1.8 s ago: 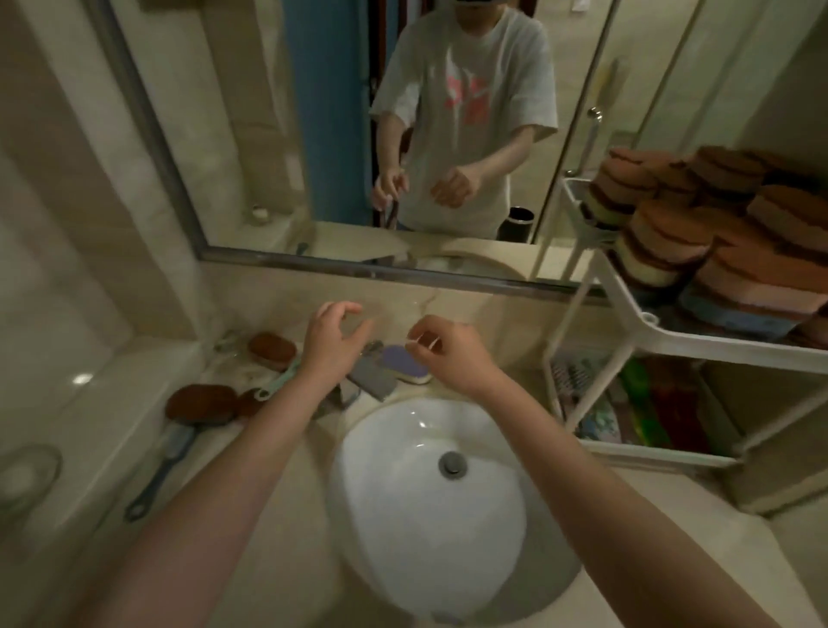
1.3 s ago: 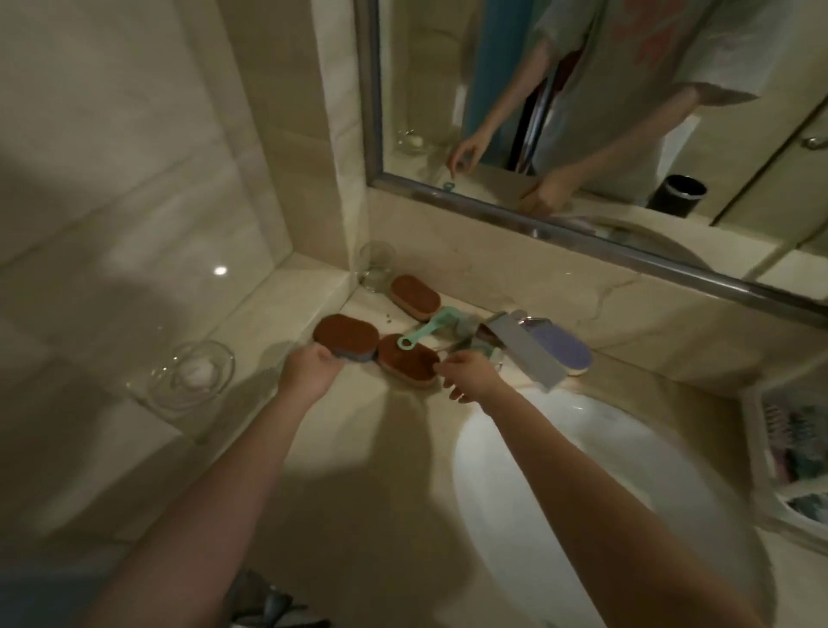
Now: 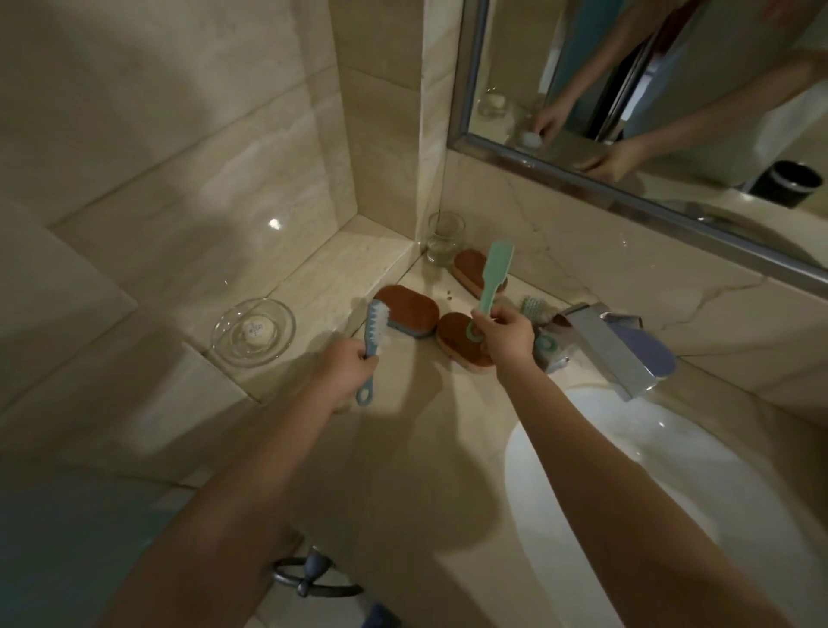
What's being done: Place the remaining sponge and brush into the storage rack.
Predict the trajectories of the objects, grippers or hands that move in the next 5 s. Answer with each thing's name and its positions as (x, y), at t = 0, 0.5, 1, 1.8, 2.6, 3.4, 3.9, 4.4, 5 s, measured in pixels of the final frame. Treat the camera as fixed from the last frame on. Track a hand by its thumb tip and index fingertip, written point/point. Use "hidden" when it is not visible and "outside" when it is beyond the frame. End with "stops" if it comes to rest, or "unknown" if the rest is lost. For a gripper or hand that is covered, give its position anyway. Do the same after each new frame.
blue scrub brush: (371, 350) (593, 359) outside outside outside outside outside outside hidden
mint green scrub brush: (490, 287) (677, 339) outside outside outside outside stops
left hand: (376, 357)/(373, 366) (564, 355)/(561, 363) outside outside outside outside outside outside (583, 399)/(583, 396)
right hand: (474, 310)/(477, 316) (645, 380)/(672, 374) outside outside outside outside outside outside (703, 421)/(704, 404)

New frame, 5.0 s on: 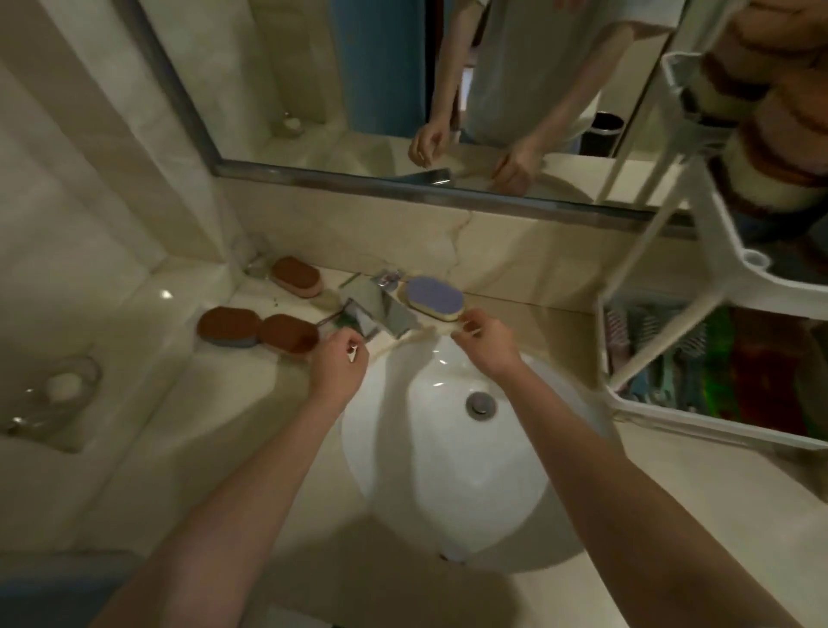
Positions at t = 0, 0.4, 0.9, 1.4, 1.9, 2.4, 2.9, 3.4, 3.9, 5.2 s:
pink sponge with brown top: (290, 335) (293, 337) (296, 338) (313, 297) (418, 212) (679, 110) outside outside outside outside
yellow sponge with purple and brown faces: (435, 298) (433, 296) (436, 295) (442, 264) (494, 214) (753, 101) outside outside outside outside
left hand: (359, 348)/(360, 346) (314, 342)/(294, 298) (314, 343)/(309, 316) (328, 302)/(302, 277) (433, 199)/(400, 182) (727, 19)/(696, 61) outside outside outside (317, 188)/(324, 191)
right hand: (453, 334)/(460, 321) (428, 316)/(458, 291) (421, 310)/(452, 297) (431, 276)/(461, 250) (485, 213)/(525, 177) outside/(815, 47) outside outside outside (367, 222)/(370, 204)

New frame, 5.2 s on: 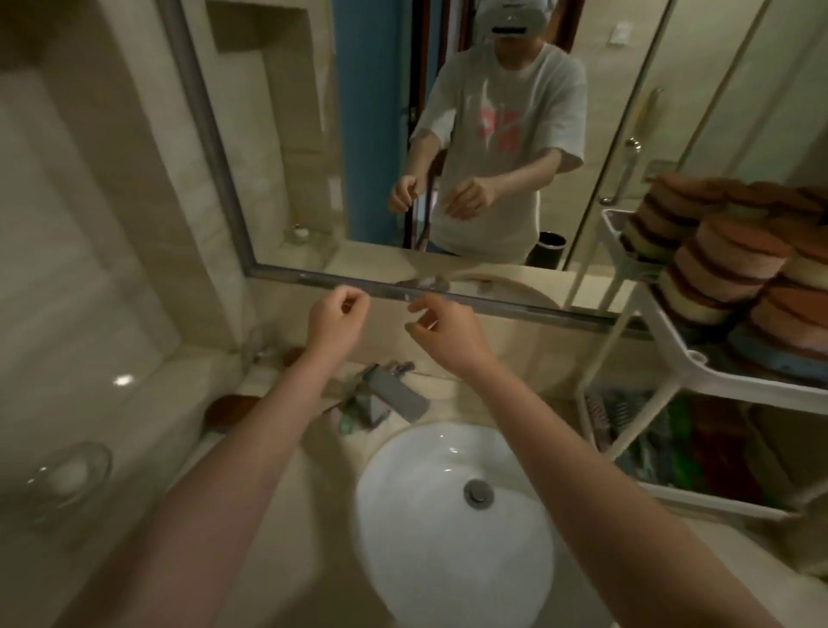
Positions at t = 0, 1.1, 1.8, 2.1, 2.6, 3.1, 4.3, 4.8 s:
blue sponge with brown top: (232, 413) (239, 412) (267, 383) (312, 351) (462, 373) (561, 429) (587, 433) (640, 438)
pink scrub brush: hidden (359, 393) (329, 363) (376, 321) (522, 359) (612, 452) (619, 432) (623, 435)
left hand: (365, 296)/(368, 299) (244, 433)/(249, 390) (282, 396)/(256, 376) (332, 352)/(302, 337) (480, 370)/(446, 352) (576, 422)/(538, 410) (594, 419)/(554, 405) (634, 409)/(621, 409)
right hand: (407, 324)/(407, 310) (338, 410)/(327, 420) (317, 390)/(317, 394) (368, 356)/(362, 359) (511, 395)/(505, 399) (603, 492)/(596, 497) (635, 450)/(628, 452) (682, 411)/(676, 391)

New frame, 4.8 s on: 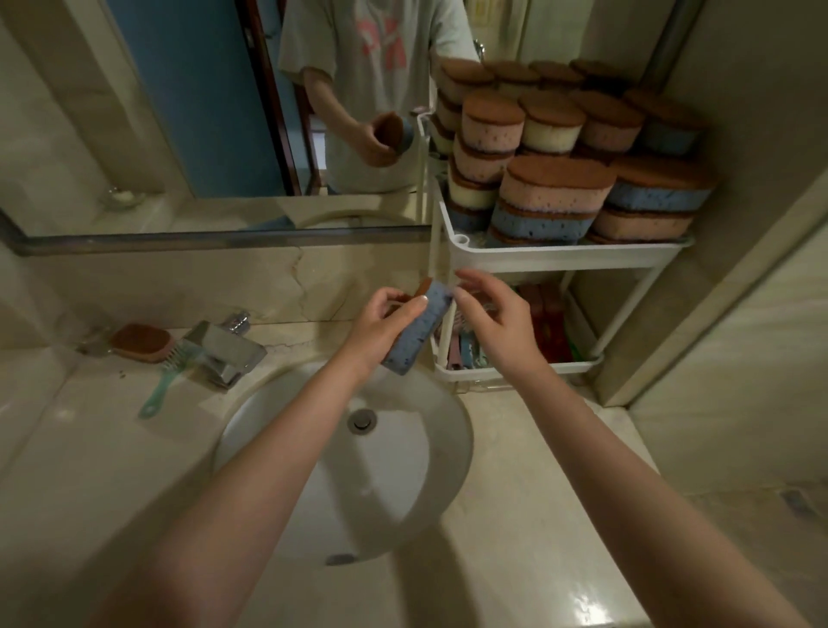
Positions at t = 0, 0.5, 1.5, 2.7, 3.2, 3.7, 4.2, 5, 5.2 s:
blue sponge with brown top: (417, 325) (515, 217) (648, 153) (657, 151) stops
mint green scrub brush: (167, 381) (167, 381) (167, 381) (167, 381) (167, 381) (166, 375) (192, 365) (167, 372) (158, 371)
peach sponge with brown top: (142, 343) (142, 343) (142, 343) (142, 343) (142, 343) (142, 343) (150, 340) (105, 367) (89, 368)
left hand: (422, 300)/(413, 303) (533, 213)/(503, 198) (597, 183)/(589, 166) (322, 200)/(328, 202) (81, 326)/(90, 325) (80, 356)/(77, 343) (148, 348)/(143, 320) (117, 358)/(85, 361) (102, 364)/(72, 365)
right hand: (454, 291)/(454, 275) (572, 164)/(547, 158) (716, 113)/(724, 110) (358, 244)/(365, 235) (153, 354)/(162, 346) (127, 405)/(158, 394) (179, 387)/(197, 377) (175, 386)/(182, 386) (164, 388)/(168, 392)

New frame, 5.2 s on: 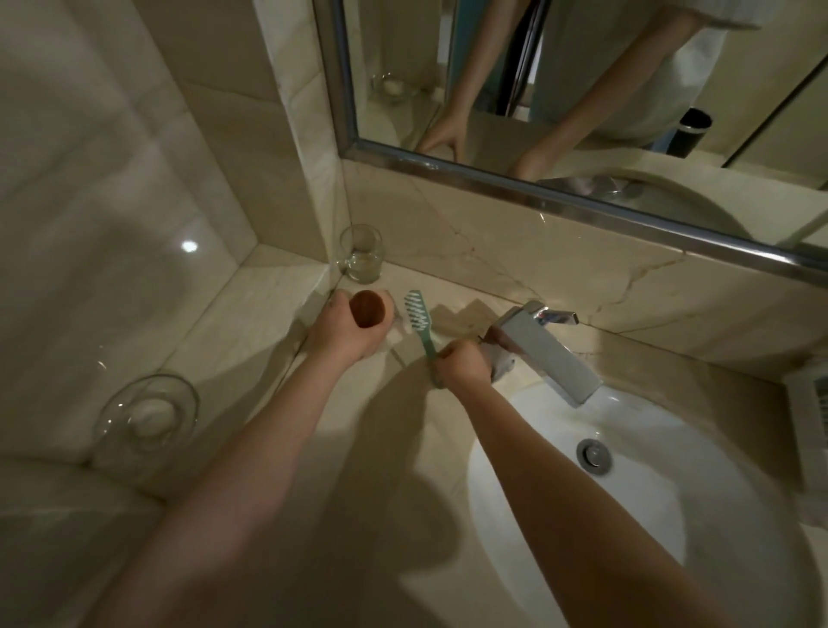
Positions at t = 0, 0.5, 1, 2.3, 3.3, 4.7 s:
mint green scrub brush: (424, 333) (543, 317) outside outside outside outside
peach sponge with brown top: (370, 311) (466, 323) (727, 407) outside outside outside
left hand: (394, 319)/(358, 303) (498, 329)/(447, 306) (789, 432)/(716, 387) outside outside outside
right hand: (437, 363)/(436, 366) (541, 371)/(557, 378) (819, 493)/outside outside outside unknown

